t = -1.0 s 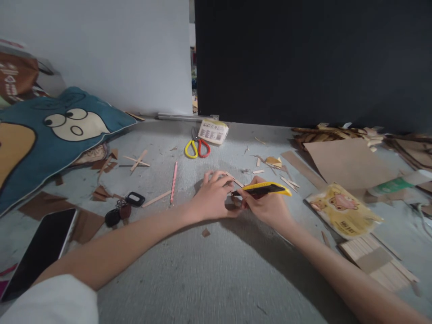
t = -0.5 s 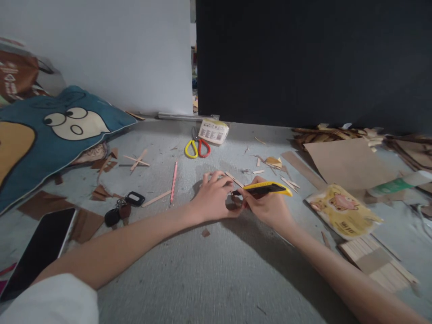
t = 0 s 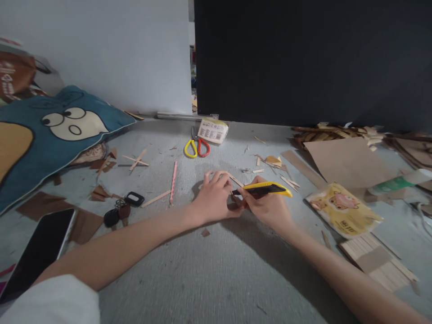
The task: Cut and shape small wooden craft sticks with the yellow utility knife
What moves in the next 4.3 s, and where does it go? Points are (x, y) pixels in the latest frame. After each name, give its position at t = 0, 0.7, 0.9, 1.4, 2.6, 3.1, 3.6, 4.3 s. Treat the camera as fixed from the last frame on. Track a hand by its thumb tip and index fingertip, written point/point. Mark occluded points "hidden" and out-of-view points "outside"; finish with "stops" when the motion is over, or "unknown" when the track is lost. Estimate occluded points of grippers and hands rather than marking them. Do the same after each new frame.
yellow utility knife: (265, 189) (267, 211) (268, 218) (266, 217) (264, 215) (264, 217) (262, 212) (263, 217)
right hand: (239, 188)/(249, 194) (243, 196)/(246, 201) (246, 202)/(245, 204) (244, 201)/(241, 203) (243, 199)/(243, 204) stops

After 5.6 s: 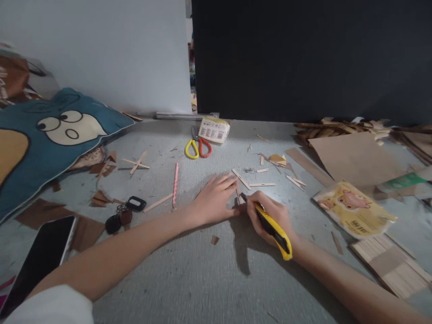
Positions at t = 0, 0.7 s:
yellow utility knife: (271, 229) (291, 214)
left hand: (242, 210)/(241, 185) (247, 211)/(248, 208)
right hand: (251, 207)/(252, 211) (266, 190)/(263, 192)

